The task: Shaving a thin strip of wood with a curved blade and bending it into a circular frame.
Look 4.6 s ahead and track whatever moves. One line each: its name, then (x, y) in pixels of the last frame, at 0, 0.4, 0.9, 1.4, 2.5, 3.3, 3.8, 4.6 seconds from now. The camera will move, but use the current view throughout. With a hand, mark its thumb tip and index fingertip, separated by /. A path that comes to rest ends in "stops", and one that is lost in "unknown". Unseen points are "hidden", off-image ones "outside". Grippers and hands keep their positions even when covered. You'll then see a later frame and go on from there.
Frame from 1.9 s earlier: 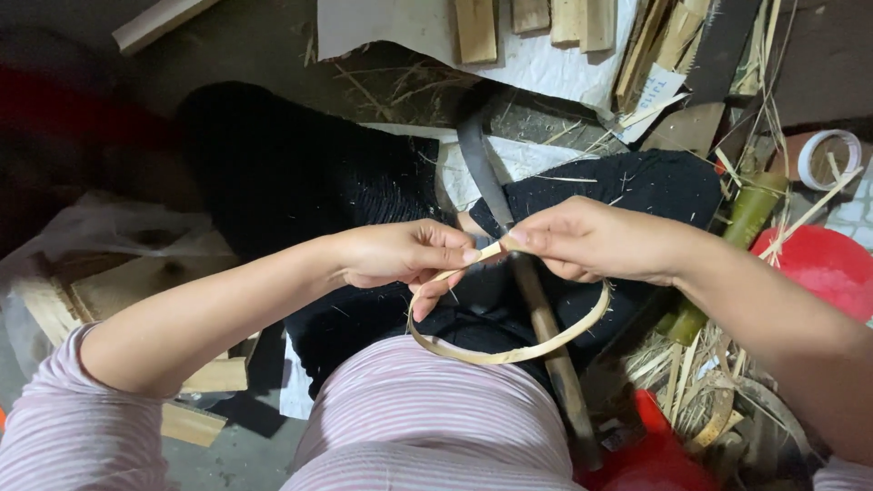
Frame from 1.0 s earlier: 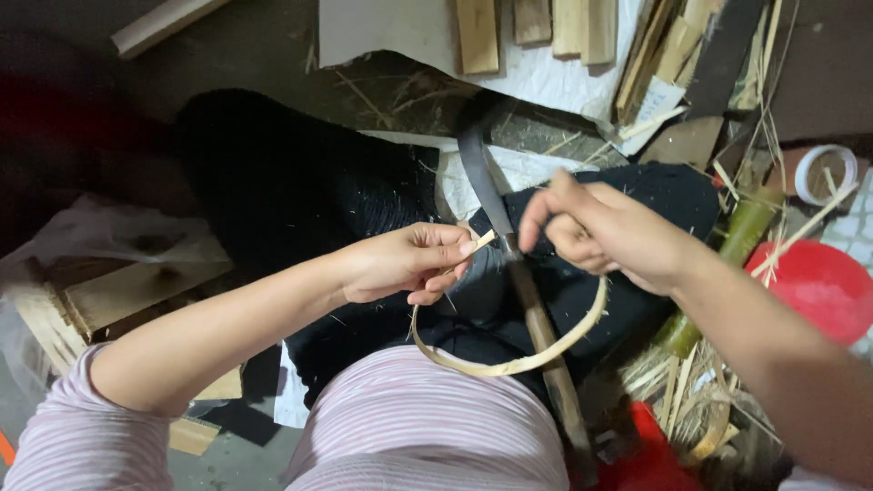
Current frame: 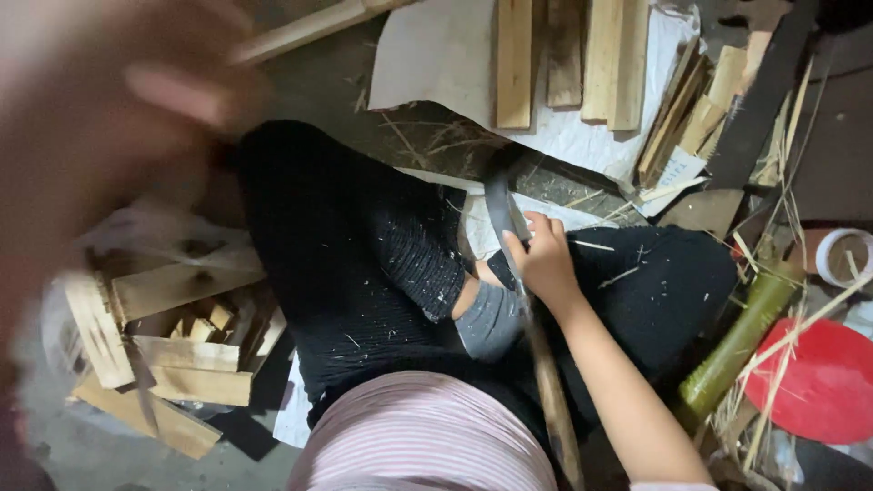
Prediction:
thin bamboo strip: (405, 291) (391, 272) (367, 310) (405, 276) (456, 261) (457, 280) (426, 275) (338, 284)
curved blade with wooden handle: (528, 307) (527, 301) (548, 291) (486, 336) (595, 324) (555, 328) (568, 301) (551, 307)
right hand: (504, 236)/(525, 215) (495, 220)/(502, 212) (588, 238)/(521, 215) (465, 355)/(483, 292) (566, 379)/(572, 322) (537, 321)/(520, 249) (592, 288)/(564, 228) (564, 301)/(553, 236)

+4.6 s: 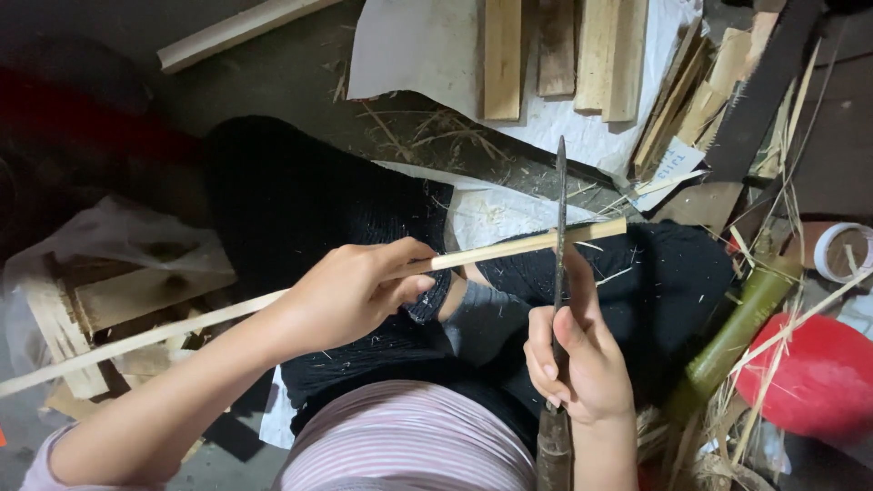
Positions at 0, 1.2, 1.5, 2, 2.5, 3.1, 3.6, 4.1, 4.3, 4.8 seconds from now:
thin bamboo strip: (327, 286) (304, 314) (292, 294) (313, 293) (314, 289) (313, 299) (256, 336) (242, 314) (254, 311) (264, 308)
curved blade with wooden handle: (558, 355) (557, 304) (571, 328) (450, 373) (593, 348) (500, 350) (626, 334) (475, 377) (464, 372) (465, 361)
left hand: (426, 285)/(429, 265) (396, 313)/(404, 316) (390, 272)/(398, 274) (390, 304)/(414, 299) (403, 277)/(420, 268) (467, 284)/(472, 297) (409, 320)/(399, 337) (423, 274)/(440, 269) (413, 291)/(438, 286) (417, 298)/(433, 293)
right hand: (569, 312)/(559, 236) (520, 347)/(566, 294) (558, 362)/(575, 311) (427, 387)/(463, 301) (592, 366)/(577, 276) (482, 367)/(518, 286) (611, 309)/(636, 278) (455, 399)/(505, 300) (445, 388)/(491, 301) (446, 376)/(510, 294)

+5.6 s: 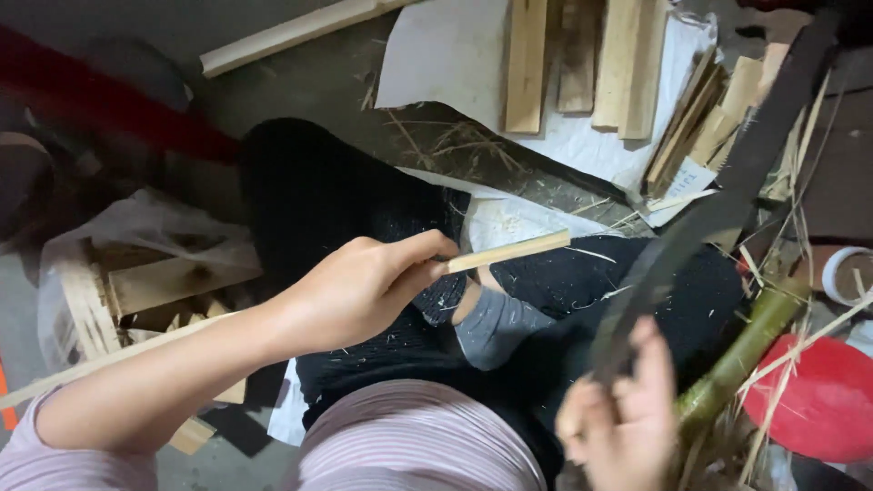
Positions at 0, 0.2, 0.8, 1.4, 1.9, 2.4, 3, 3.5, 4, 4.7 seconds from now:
thin bamboo strip: (245, 314) (275, 307) (275, 311) (231, 328) (436, 288) (216, 330) (242, 292) (225, 305) (226, 312) (244, 291)
curved blade with wooden handle: (611, 355) (480, 384) (471, 386) (685, 350) (479, 376) (643, 322) (476, 372) (597, 330) (638, 325) (473, 372)
left hand: (441, 274)/(451, 276) (451, 295)/(475, 292) (436, 324)/(456, 317) (426, 302)/(440, 300) (450, 303)/(482, 299) (424, 326)/(406, 342) (429, 300)/(458, 291) (424, 276)/(418, 287) (435, 304)/(418, 320) (427, 295)/(468, 283)
right hand: (585, 391)/(640, 318) (467, 403)/(524, 316) (454, 401)/(510, 325) (658, 362)/(696, 310) (466, 396)/(510, 320) (603, 335)/(643, 296) (461, 390)/(502, 313) (580, 363)/(618, 301) (631, 317)/(641, 289) (459, 394)/(497, 316)

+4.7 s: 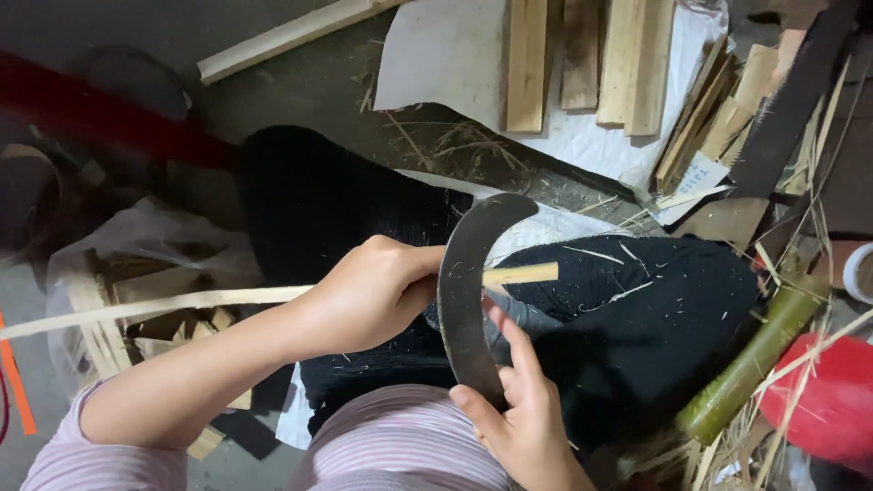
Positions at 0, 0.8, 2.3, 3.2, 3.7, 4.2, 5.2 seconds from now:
thin bamboo strip: (239, 296) (200, 354) (215, 336) (252, 242) (403, 300) (463, 323) (466, 410)
curved blade with wooden handle: (475, 371) (711, 331) (632, 320) (522, 302) (523, 324) stops
left hand: (423, 295)/(464, 282) (385, 319)/(394, 330) (425, 278)/(426, 295) (381, 102)/(378, 108) unknown
right hand: (459, 393)/(497, 314) (683, 334)/(734, 296) (615, 349)/(651, 298) (498, 255)/(526, 241) (540, 306)/(546, 201) (685, 292)/(681, 273) (565, 276)/(552, 236)

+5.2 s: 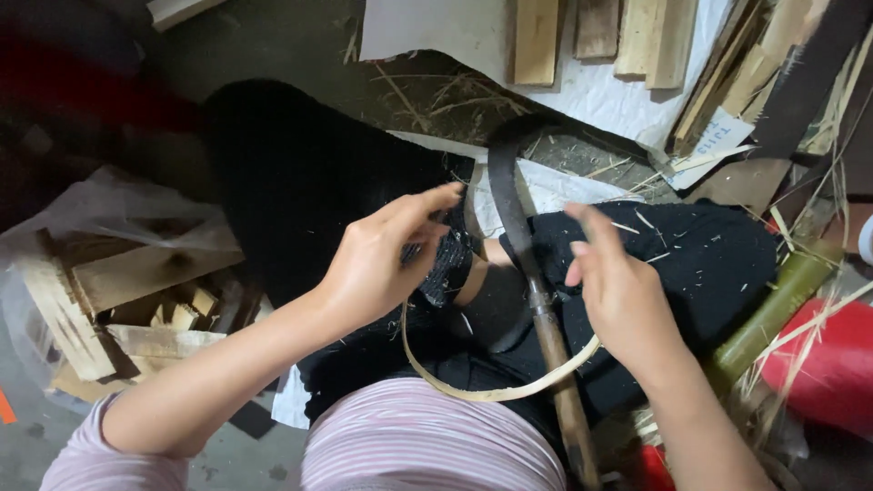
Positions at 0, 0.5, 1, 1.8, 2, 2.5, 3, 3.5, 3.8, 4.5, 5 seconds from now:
thin bamboo strip: (484, 396) (481, 398) (482, 404) (488, 406) (488, 402) (498, 404) (492, 404) (495, 404) (489, 402) (492, 421) (490, 428)
left hand: (428, 236)/(458, 180) (441, 266)/(480, 240) (449, 276)/(489, 250) (468, 237)/(456, 245) (453, 222)/(444, 245) (453, 276)/(418, 300) (444, 294)/(409, 311) (448, 299)/(414, 315) (447, 300)/(413, 316) (448, 303)/(418, 316) (446, 308)/(417, 320)
right hand: (584, 250)/(570, 207) (559, 279)/(512, 233) (554, 282)/(508, 241) (555, 269)/(522, 219) (625, 209)/(559, 233) (560, 266)/(593, 313) (559, 281)/(601, 318) (554, 288)/(596, 317) (551, 292)/(601, 321) (543, 307)/(589, 339) (541, 317)/(584, 347)

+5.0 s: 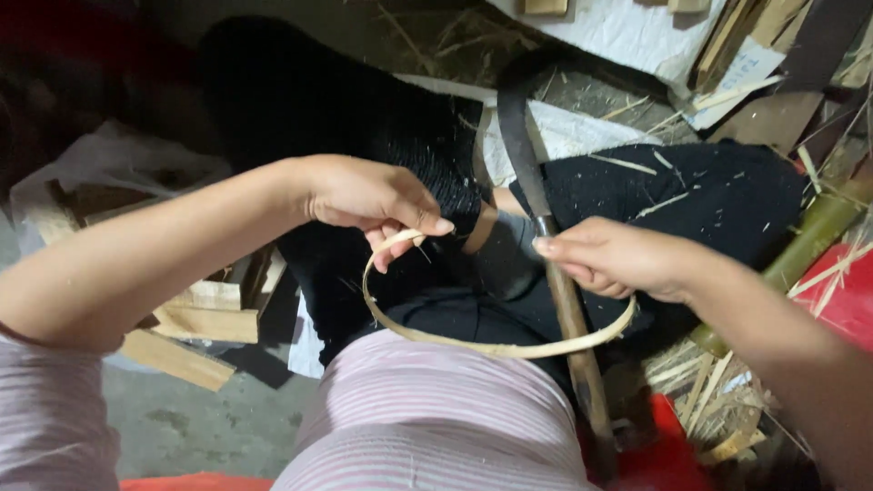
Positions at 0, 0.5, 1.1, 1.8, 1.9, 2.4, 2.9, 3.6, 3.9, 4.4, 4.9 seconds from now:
thin bamboo strip: (491, 349) (492, 348) (494, 348) (505, 340) (506, 347) (510, 354) (506, 359) (493, 286) (518, 246) (512, 247) (509, 268)
left hand: (444, 231)/(416, 246) (453, 245)/(424, 255) (463, 244)/(435, 257) (443, 164)/(451, 113) (443, 163)/(471, 112) (493, 197)/(516, 185) (517, 219)/(510, 209) (446, 94)/(427, 115) (438, 78)/(427, 100) (424, 74)/(410, 103) (459, 89)/(444, 102)
right hand: (543, 245)/(586, 272) (529, 257)/(569, 284) (529, 259)/(562, 288) (598, 193)/(579, 170) (588, 201)/(568, 179) (561, 222)/(539, 209) (546, 236)/(538, 228) (732, 150)/(659, 153) (613, 147)/(659, 72) (626, 138)/(624, 75) (561, 81)/(566, 3)

